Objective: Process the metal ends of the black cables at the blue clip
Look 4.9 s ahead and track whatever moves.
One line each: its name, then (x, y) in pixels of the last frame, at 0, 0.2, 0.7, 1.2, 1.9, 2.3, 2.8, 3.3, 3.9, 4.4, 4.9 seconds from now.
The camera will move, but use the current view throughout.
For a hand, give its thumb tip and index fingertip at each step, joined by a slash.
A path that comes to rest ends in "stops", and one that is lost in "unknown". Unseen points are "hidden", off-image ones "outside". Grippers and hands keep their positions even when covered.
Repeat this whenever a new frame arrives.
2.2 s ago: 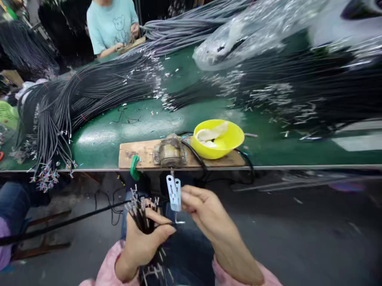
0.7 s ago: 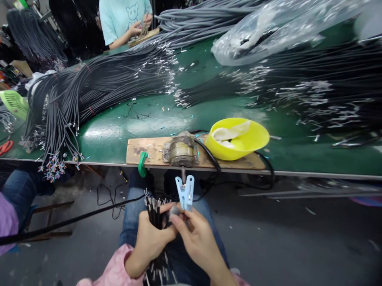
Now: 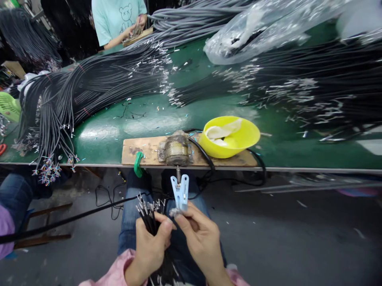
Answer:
left hand: (169, 217)/(170, 228) (169, 218)/(170, 229) (176, 219)/(171, 228) (181, 230)/(173, 230) (177, 219)/(176, 226) (177, 222)/(180, 227) (168, 219)/(165, 222) (164, 214)/(163, 224) (171, 220)/(171, 228) (173, 221)/(173, 230) (170, 218)/(170, 230)
right hand: (171, 211)/(172, 223) (177, 210)/(167, 211) (178, 215)/(176, 223) (186, 189)/(178, 200) (195, 179)/(175, 182) (169, 215)/(169, 218) (170, 213)/(167, 216) (174, 216)/(172, 219) (187, 218)/(176, 222) (183, 212)/(181, 223) (177, 218)/(176, 221)

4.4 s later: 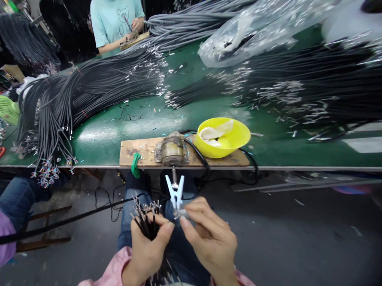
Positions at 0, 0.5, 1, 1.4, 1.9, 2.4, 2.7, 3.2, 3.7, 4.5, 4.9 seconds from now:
bundle of black cables with metal ends: (150, 230) (150, 227) (145, 229) (146, 218) (149, 228) (149, 227) (149, 226) (151, 229) (155, 228) (142, 224) (146, 221)
left hand: (170, 220)/(170, 230) (167, 218)/(167, 230) (173, 226)/(172, 231) (170, 210)/(171, 219) (170, 219)/(179, 221) (166, 217)/(172, 232) (166, 214)/(169, 233) (173, 222)/(172, 238) (178, 225)/(168, 235) (171, 220)/(168, 222) (170, 214)/(170, 218)
right hand: (179, 212)/(177, 223) (174, 217)/(173, 221) (183, 183)/(166, 191) (180, 176)/(161, 183) (171, 209)/(173, 216) (173, 212)/(165, 213) (173, 214)/(168, 212) (181, 206)/(183, 214) (181, 214)/(179, 223) (174, 173)/(163, 188) (192, 173)/(170, 178)

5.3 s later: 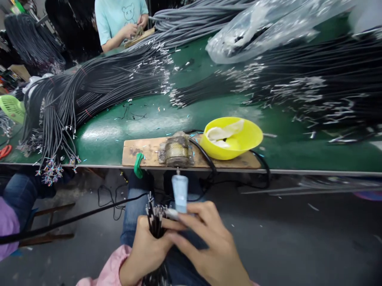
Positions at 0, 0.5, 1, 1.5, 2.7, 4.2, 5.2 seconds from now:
bundle of black cables with metal ends: (156, 229) (152, 227) (154, 229) (152, 229) (149, 220) (153, 228) (154, 228)
left hand: (180, 231)/(190, 234) (172, 223)/(169, 230) (176, 228)/(168, 233) (182, 230)/(177, 232) (177, 215)/(180, 220) (164, 217)/(164, 227) (172, 220)/(176, 232)
right hand: (173, 225)/(171, 222) (180, 210)/(182, 225) (178, 214)/(175, 219) (184, 223)/(174, 225) (185, 179)/(168, 190) (174, 216)/(164, 213) (177, 217)/(172, 214)

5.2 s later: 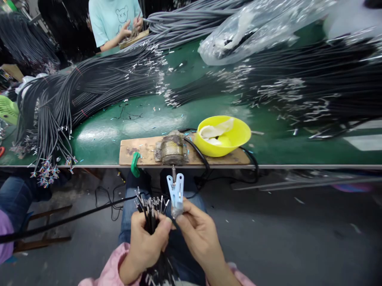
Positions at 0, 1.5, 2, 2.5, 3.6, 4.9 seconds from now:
left hand: (169, 217)/(173, 229) (167, 223)/(179, 232) (172, 236)/(162, 241) (170, 220)/(170, 234) (177, 227)/(173, 227) (174, 225)/(174, 231)
right hand: (174, 214)/(169, 212) (167, 221)/(161, 220) (164, 216)/(167, 226) (173, 211)/(163, 213) (182, 181)/(168, 190) (173, 214)/(172, 225)

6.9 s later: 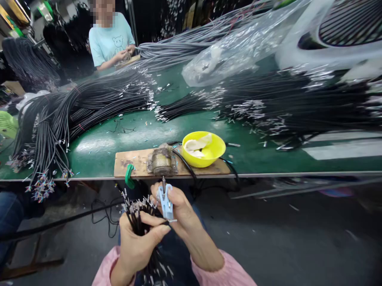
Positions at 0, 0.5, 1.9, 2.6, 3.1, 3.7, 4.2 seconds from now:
bundle of black cables with metal ends: (139, 227) (144, 237) (146, 240) (143, 238) (136, 234) (140, 232) (152, 242)
left hand: (167, 224)/(167, 227) (161, 228)/(167, 219) (165, 229)/(169, 247) (170, 238)/(167, 240) (164, 230)/(158, 233) (168, 228)/(165, 231) (172, 242)/(174, 258)
right hand: (167, 189)/(160, 199) (168, 229)/(173, 247) (171, 221)/(165, 225) (166, 227)/(162, 231) (159, 185)/(167, 203) (182, 182)/(178, 203) (161, 230)/(159, 237)

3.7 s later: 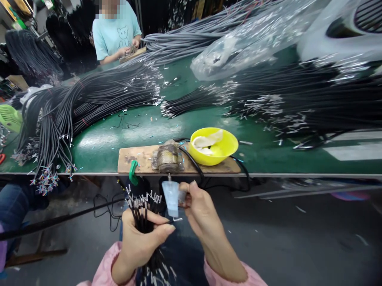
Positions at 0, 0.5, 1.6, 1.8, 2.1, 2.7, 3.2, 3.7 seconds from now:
bundle of black cables with metal ends: (143, 227) (154, 238) (150, 237) (152, 239) (148, 237) (139, 228) (143, 225) (145, 232)
left hand: (171, 224)/(168, 228) (175, 238)/(176, 254) (167, 226)/(167, 245) (178, 238)/(169, 243) (174, 232)/(175, 237) (167, 224)/(164, 225) (167, 220)/(165, 222) (172, 228)/(172, 229)
right hand: (188, 179)/(182, 200) (165, 227)/(162, 234) (171, 223)/(170, 226) (175, 219)/(174, 230) (175, 225)/(173, 232) (167, 180)/(162, 192) (170, 180)/(158, 188) (186, 195)/(178, 201)

